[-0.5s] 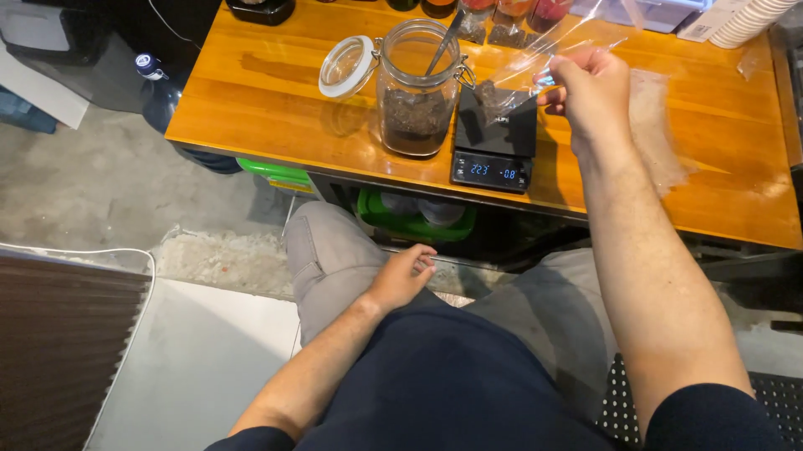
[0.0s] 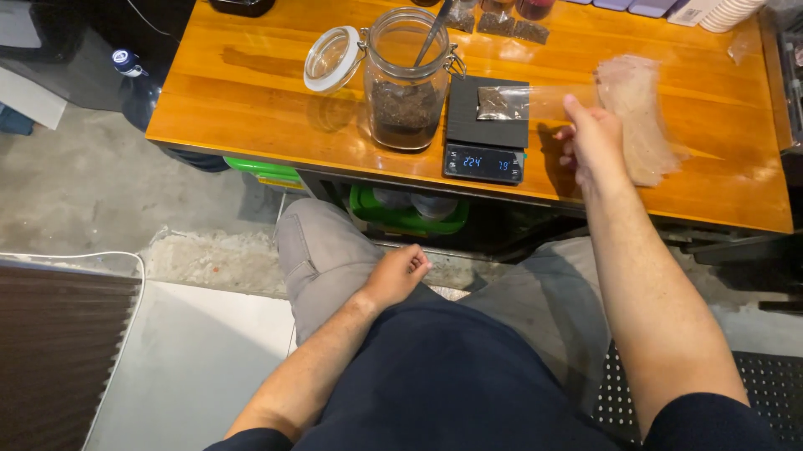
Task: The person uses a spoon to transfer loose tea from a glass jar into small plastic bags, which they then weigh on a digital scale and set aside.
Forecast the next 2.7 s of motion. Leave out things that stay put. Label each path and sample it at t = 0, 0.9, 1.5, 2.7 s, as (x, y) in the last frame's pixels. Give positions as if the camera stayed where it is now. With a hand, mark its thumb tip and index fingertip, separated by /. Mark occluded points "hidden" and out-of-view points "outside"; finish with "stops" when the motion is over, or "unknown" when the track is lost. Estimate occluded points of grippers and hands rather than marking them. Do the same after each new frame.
small clear plastic bag of tea: (521, 103) (519, 105) (518, 22) outside
left hand: (429, 268)/(424, 267) (425, 265)/(422, 263) (423, 258)/(419, 259) (421, 243)/(407, 253)
right hand: (569, 99)/(568, 118) (580, 153)/(607, 124) outside outside

